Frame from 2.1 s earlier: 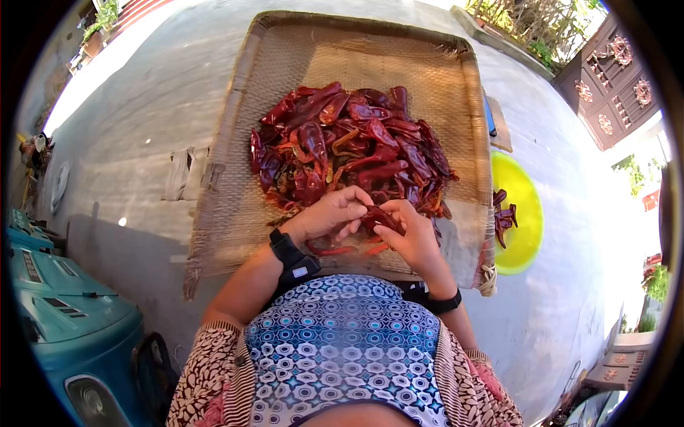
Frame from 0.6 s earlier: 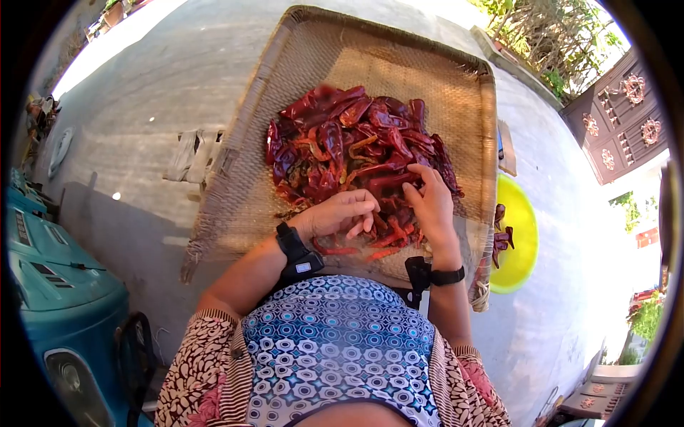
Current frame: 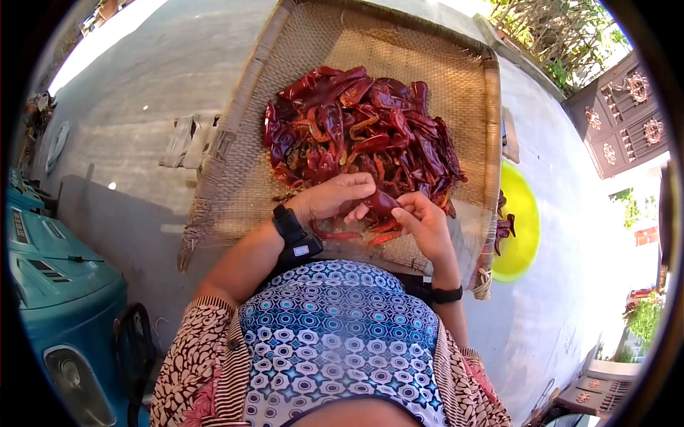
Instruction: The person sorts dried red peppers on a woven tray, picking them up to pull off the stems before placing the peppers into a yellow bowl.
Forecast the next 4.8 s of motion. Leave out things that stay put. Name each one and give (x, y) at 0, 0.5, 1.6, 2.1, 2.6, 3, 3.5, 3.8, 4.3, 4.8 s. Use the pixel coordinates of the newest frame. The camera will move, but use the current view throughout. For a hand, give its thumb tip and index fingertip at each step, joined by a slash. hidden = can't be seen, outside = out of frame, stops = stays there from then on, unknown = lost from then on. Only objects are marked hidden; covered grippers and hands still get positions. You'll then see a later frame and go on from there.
dried red pepper: (382, 203) (523, 202) hidden hidden hidden hidden hidden hidden hidden hidden
dried red pepper: hidden hidden (389, 196) (508, 172) hidden hidden hidden hidden hidden hidden
dried red pepper: hidden hidden (430, 177) (430, 177) (436, 178) (392, 193) (512, 180) hidden hidden hidden
dried red pepper: hidden hidden hidden hidden hidden hidden (426, 187) (428, 191) (415, 197) (395, 211)
left hand: (371, 184)/(371, 196) (372, 189)/(381, 196) (368, 177)/(376, 187) (372, 191)/(383, 193) (372, 193)/(382, 193) (372, 190)/(375, 191) (373, 193)/(382, 194) (372, 194)/(381, 193) (374, 192)/(384, 190) (374, 199)/(382, 202)
right hand: (395, 211)/(397, 206) (483, 194)/(478, 186) (389, 207)/(395, 192) (502, 193)/(495, 184) (433, 184)/(435, 168) (400, 195)/(401, 182) (498, 197)/(492, 184) (424, 198)/(438, 189) (415, 205)/(421, 193) (409, 217)/(411, 209)

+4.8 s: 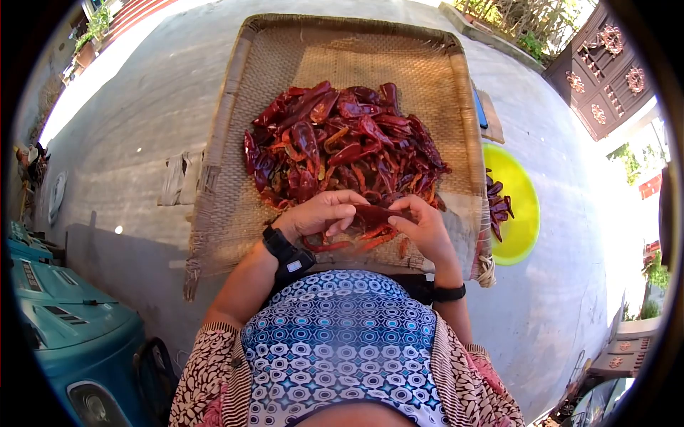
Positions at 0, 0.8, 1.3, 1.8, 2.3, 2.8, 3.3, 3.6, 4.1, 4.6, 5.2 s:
dried red pepper: hidden (400, 181) (370, 206) (427, 176) hidden hidden hidden hidden hidden hidden hidden
dried red pepper: (305, 139) (305, 139) (305, 139) (305, 139) (306, 141) (373, 191) (374, 217) (374, 221) (416, 189) hidden hidden
left hand: (354, 207)/(364, 209) (352, 201)/(364, 199) (353, 200)/(357, 195) (340, 190)/(350, 177) (303, 136)/(293, 125) (355, 184)/(347, 174) (361, 201)/(365, 201) (364, 205)/(367, 207) (345, 191)/(348, 183) (271, 130)/(268, 115) (279, 131)/(273, 118)
right hand: (392, 218)/(394, 210) (406, 194)/(410, 182) (389, 217)/(387, 208) (446, 194)/(443, 189) (443, 197)/(438, 190) (393, 208)/(390, 193) (398, 220)/(391, 216) (398, 223)/(392, 223) (439, 202)/(432, 205) (503, 185)/(496, 176) (403, 153)/(394, 150)

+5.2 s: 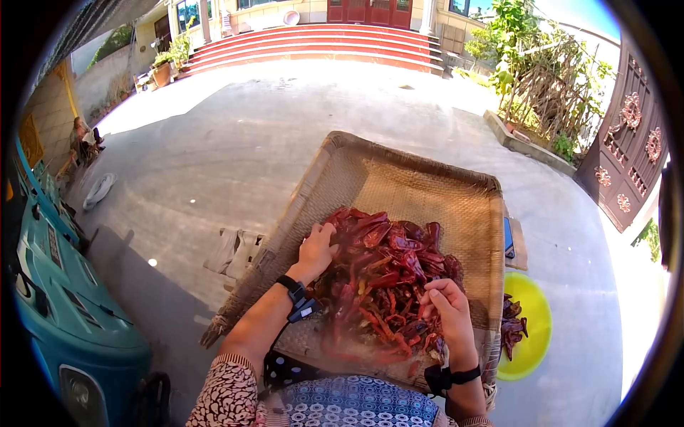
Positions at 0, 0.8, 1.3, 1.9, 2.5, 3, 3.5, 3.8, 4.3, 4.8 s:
dried red pepper: hidden (357, 253) (356, 239) (392, 303) hidden hidden hidden hidden hidden hidden
dried red pepper: hidden hidden hidden (323, 269) (328, 269) (377, 318) (513, 305) hidden hidden hidden
dried red pepper: hidden hidden hidden (322, 251) (322, 251) (322, 251) (318, 248) (355, 275) (400, 287) hidden
left hand: (336, 248)/(334, 235) (358, 265)/(354, 247) (349, 247)/(351, 236) (377, 298)/(383, 286) (321, 276)/(317, 266) (365, 326)/(372, 317) (317, 263)/(306, 239) (351, 278)/(348, 276) (372, 286)/(371, 282) (314, 253)/(312, 240)
right hand: (435, 291)/(429, 288) (433, 289)/(431, 287) (448, 291)/(445, 283) (401, 304)/(399, 296) (463, 294)/(460, 286) (381, 326)/(380, 322) (506, 305)/(498, 295) (424, 303)/(420, 294) (412, 306)/(409, 305) (502, 302)/(493, 293)

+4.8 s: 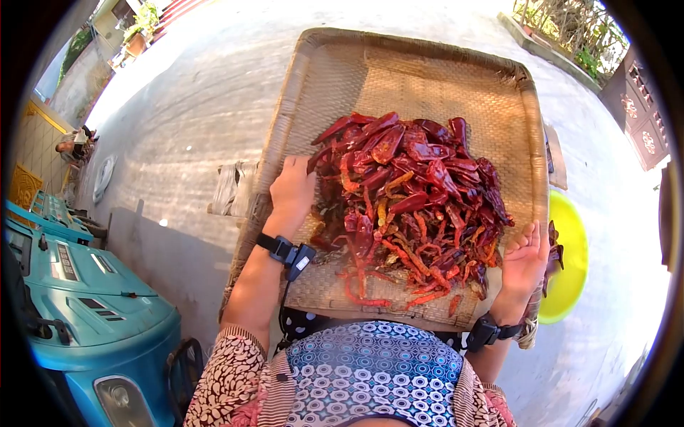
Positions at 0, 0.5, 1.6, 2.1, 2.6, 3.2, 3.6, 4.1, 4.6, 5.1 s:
dried red pepper: (317, 159) (413, 242) hidden hidden hidden hidden hidden hidden hidden hidden
dried red pepper: (409, 203) (409, 203) (416, 196) (461, 218) hidden hidden hidden hidden hidden hidden
dried red pepper: (378, 124) (378, 124) (378, 124) (378, 124) (380, 124) (415, 232) (485, 208) hidden hidden hidden
dried red pepper: hidden hidden hidden hidden hidden (418, 256) (418, 256) (430, 239) (430, 244) (577, 242)
left hand: (312, 175)/(307, 160) (405, 252)/(419, 231) (388, 192)/(394, 182) (394, 190)/(394, 171) (369, 143)/(364, 123) (394, 230)/(397, 229) (391, 228)/(397, 226) (396, 235)/(402, 231) (399, 235)/(403, 229) (323, 145)/(329, 140)
right hand: (547, 234)/(537, 220) (438, 238)/(430, 233) (467, 226)/(465, 212) (481, 225)/(473, 222) (528, 231)/(523, 221) (445, 233)/(442, 221) (508, 222)/(497, 219) (468, 235)/(449, 237) (443, 243)/(435, 239) (570, 250)/(560, 233)

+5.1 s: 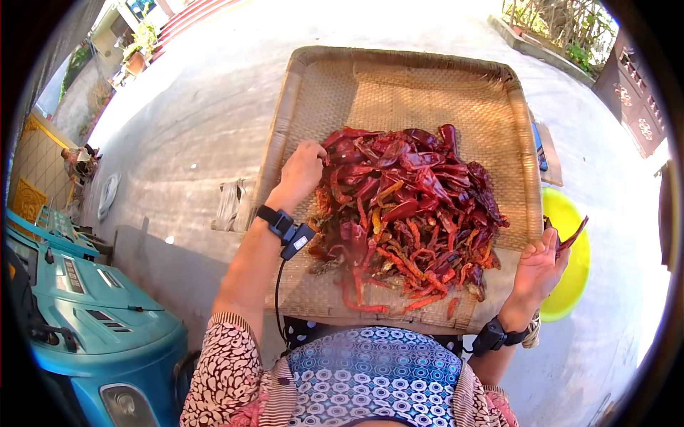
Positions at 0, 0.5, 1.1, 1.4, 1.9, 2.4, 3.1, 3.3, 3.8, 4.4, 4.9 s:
dried red pepper: (330, 142) (337, 147) (425, 228) (563, 221) hidden hidden hidden hidden hidden hidden hidden
dried red pepper: hidden hidden hidden (346, 153) (373, 187) (446, 240) hidden hidden hidden hidden hidden
dried red pepper: hidden hidden hidden (403, 209) (403, 209) (403, 209) (428, 221) (428, 234) (425, 244) hidden hidden
dried red pepper: hidden hidden hidden hidden hidden hidden hidden hidden hidden (424, 175) (442, 228)
left hand: (317, 160)/(322, 154) (325, 155)/(320, 153) (393, 227)/(391, 218) (338, 161)/(332, 146) (366, 197)/(361, 183) (410, 251)/(407, 230) (405, 225)/(409, 217) (410, 235)/(413, 229) (396, 243)/(399, 230) (410, 194)/(426, 172) (431, 223)/(431, 218)
right hand: (565, 245)/(554, 229) (499, 228)/(491, 219) (453, 235)/(444, 236) (560, 240)/(550, 226) (477, 234)/(471, 225) (472, 241)/(465, 236) (483, 224)/(462, 222) (452, 227)/(441, 230) (441, 233)/(434, 234) (504, 230)/(494, 219) (461, 230)/(453, 227)

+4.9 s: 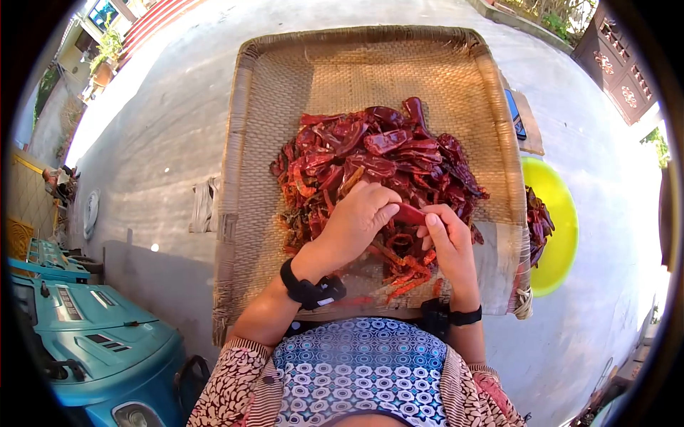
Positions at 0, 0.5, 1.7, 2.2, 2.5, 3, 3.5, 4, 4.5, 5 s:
dried red pepper: (409, 213) (546, 199) hidden hidden hidden hidden hidden hidden hidden hidden
dried red pepper: hidden hidden (416, 244) (413, 242) (528, 204) hidden hidden hidden hidden hidden
dried red pepper: hidden hidden hidden hidden (328, 238) (355, 253) (486, 197) hidden hidden hidden
dried red pepper: hidden hidden hidden hidden hidden hidden (315, 225) (322, 220) (412, 222) hidden
dried red pepper: hidden hidden hidden (371, 166) (371, 166) (371, 166) (371, 166) (371, 166) (371, 166) (385, 177)
left hand: (396, 210)/(396, 203) (388, 313)/(397, 301) (402, 255)/(401, 249) (386, 234)/(384, 225) (325, 241)/(326, 226) (345, 255)/(340, 248) (318, 235)/(308, 213) (310, 226)/(308, 213) (374, 228)/(372, 212) (369, 188)/(374, 172)
right hand: (430, 214)/(422, 211) (553, 224)/(539, 207) (423, 250)/(422, 234) (431, 247)/(435, 242) (528, 220)/(517, 209) (385, 265)/(384, 249) (484, 217)/(466, 212) (434, 228)/(426, 220) (428, 225)/(420, 223) (494, 219)/(481, 208)

